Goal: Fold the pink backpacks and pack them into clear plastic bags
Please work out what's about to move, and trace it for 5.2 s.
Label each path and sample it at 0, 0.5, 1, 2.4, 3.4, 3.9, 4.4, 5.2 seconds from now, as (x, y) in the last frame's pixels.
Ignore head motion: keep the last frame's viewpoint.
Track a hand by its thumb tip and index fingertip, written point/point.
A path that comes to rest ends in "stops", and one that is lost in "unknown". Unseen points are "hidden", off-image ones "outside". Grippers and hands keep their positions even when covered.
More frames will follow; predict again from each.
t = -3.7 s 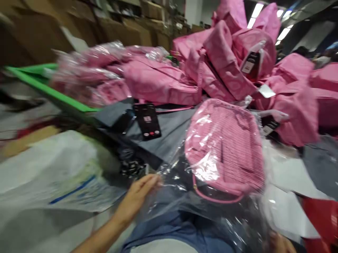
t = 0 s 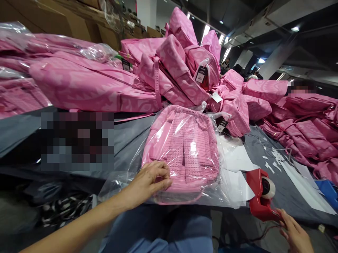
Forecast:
left hand: (173, 180)/(165, 187) (173, 179)/(165, 186) (173, 181)/(165, 187) (163, 187)/(159, 185) (160, 179)/(154, 180) (159, 179)/(152, 180) (157, 176)/(154, 180) (156, 175)/(154, 180)
right hand: (281, 209)/(277, 211) (277, 204)/(279, 210) (260, 214)/(257, 225) (205, 193)/(191, 192) unknown

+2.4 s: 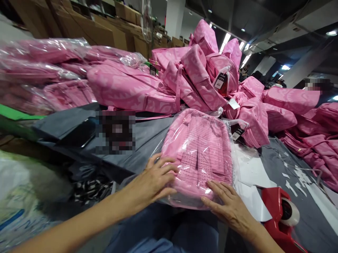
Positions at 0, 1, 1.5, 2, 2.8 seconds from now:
left hand: (177, 188)/(173, 185) (174, 179)/(169, 179) (173, 179)/(167, 178) (172, 176)/(168, 179) (171, 175)/(169, 179)

